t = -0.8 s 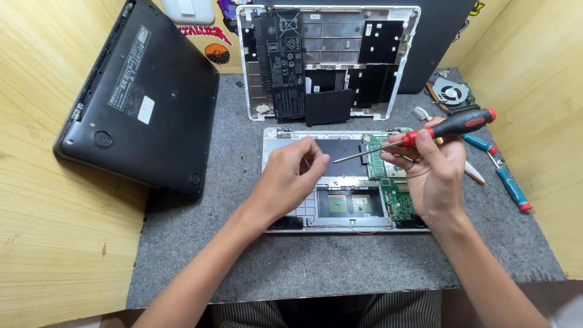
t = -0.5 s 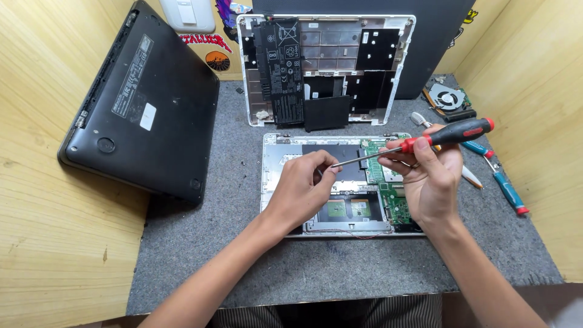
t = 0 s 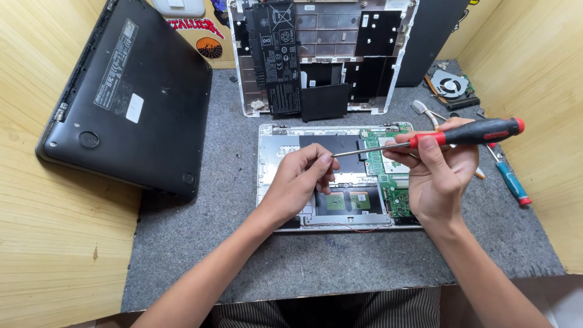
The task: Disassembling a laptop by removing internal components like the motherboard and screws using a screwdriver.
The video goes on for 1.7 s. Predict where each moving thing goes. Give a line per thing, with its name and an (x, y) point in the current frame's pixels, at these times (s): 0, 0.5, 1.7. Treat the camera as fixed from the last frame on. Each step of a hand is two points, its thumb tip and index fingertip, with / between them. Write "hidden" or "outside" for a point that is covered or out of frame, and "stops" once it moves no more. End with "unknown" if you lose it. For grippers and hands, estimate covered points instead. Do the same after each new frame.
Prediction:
red and black screwdriver: (443, 138) (447, 145) (514, 123)
left hand: (329, 156)/(333, 171) (328, 153)/(331, 169) (383, 156)/(381, 157)
right hand: (423, 138)/(440, 129) (421, 145)/(449, 134) (491, 118)/(515, 112)

